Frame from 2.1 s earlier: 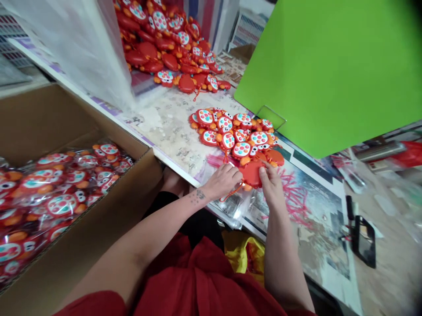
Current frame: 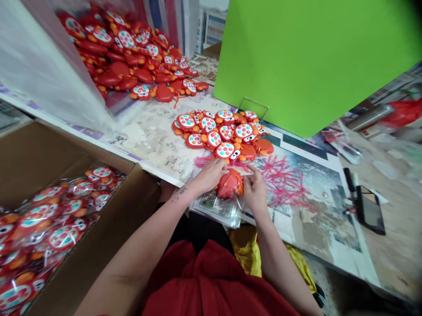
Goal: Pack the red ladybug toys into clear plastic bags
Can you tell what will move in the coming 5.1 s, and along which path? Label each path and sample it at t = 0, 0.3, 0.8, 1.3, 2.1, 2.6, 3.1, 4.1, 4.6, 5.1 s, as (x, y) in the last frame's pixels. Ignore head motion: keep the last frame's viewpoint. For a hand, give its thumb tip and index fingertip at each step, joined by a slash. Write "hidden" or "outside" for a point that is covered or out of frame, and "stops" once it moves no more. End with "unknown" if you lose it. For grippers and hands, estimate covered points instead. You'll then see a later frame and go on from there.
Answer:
red ladybug toy: (229, 183) (221, 189) (220, 189) (219, 193) (217, 193) (220, 192) (221, 191) (212, 181) (11, 205) hidden
clear plastic bag: (222, 197) (220, 192) (219, 193) (218, 197) (216, 196) (220, 194) (220, 194) (213, 182) (12, 207) hidden
clear plastic bag: hidden hidden hidden hidden hidden hidden hidden (211, 206) (211, 206) (219, 200)
pink adhesive backing strip: hidden hidden hidden (224, 171) (229, 168) (291, 192) hidden hidden hidden hidden
left hand: (226, 171)/(225, 174) (218, 165)/(216, 160) (214, 168)/(213, 172) (213, 170)/(214, 172) (212, 174)/(219, 172) (215, 174)/(216, 173) (214, 173)/(215, 172) (200, 166)/(202, 156) (174, 168)/(183, 156) (230, 182)/(227, 178)
right hand: (245, 176)/(246, 165) (246, 170)/(249, 160) (244, 172)/(241, 163) (229, 168)/(225, 165) (227, 165)/(225, 160) (294, 193)/(293, 182) (239, 177)/(238, 176) (242, 181)/(242, 171) (241, 181)/(237, 175) (236, 173)/(232, 166)

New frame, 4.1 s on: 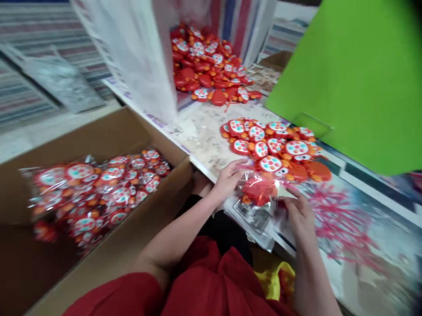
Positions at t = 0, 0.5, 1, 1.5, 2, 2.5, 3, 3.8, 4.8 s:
red ladybug toy: (259, 188) (120, 162) hidden hidden hidden hidden hidden hidden hidden
clear plastic bag: (259, 190) (120, 163) hidden hidden hidden hidden hidden hidden hidden
red ladybug toy: (270, 164) (270, 164) (270, 164) (263, 161) (265, 165) (283, 161) (283, 176) (267, 189) (262, 204)
clear plastic bag: (254, 216) (254, 216) (255, 209) (258, 211) (261, 210) (259, 210) (261, 209) (258, 208) (261, 205)
left hand: (244, 170)/(247, 161) (227, 165)/(237, 156) (269, 194)/(265, 189) (269, 194)/(265, 192) (269, 194)/(263, 192) (270, 194)/(270, 182) (271, 196)/(270, 191) (269, 189)/(268, 190) (262, 181)/(263, 184)
right hand: (284, 198)/(284, 188) (282, 197)/(278, 190) (279, 188)/(275, 178) (254, 169)/(266, 147) (263, 166)/(260, 156) (278, 169)/(281, 153) (289, 177)/(295, 173) (282, 193)/(279, 184) (293, 187)/(295, 176)

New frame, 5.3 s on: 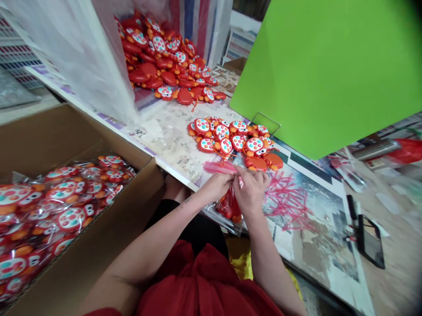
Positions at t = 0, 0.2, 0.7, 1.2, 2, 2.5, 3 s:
red ladybug toy: (229, 205) (232, 205) (229, 202) (229, 198) (230, 196) hidden hidden
clear plastic bag: (228, 205) (230, 205) (229, 202) (228, 199) (230, 195) hidden hidden
pink adhesive backing strip: (235, 176) (248, 177) (297, 216) hidden hidden hidden hidden
left hand: (233, 182)/(241, 185) (233, 182)/(240, 181) (230, 181)/(229, 184) (229, 179)/(231, 177) (226, 175)/(229, 169) unknown
right hand: (237, 175)/(233, 167) (256, 179)/(256, 176) (306, 217)/(306, 204) (249, 189)/(247, 187) (254, 190)/(256, 181) (254, 190)/(255, 181) (255, 191)/(253, 183)

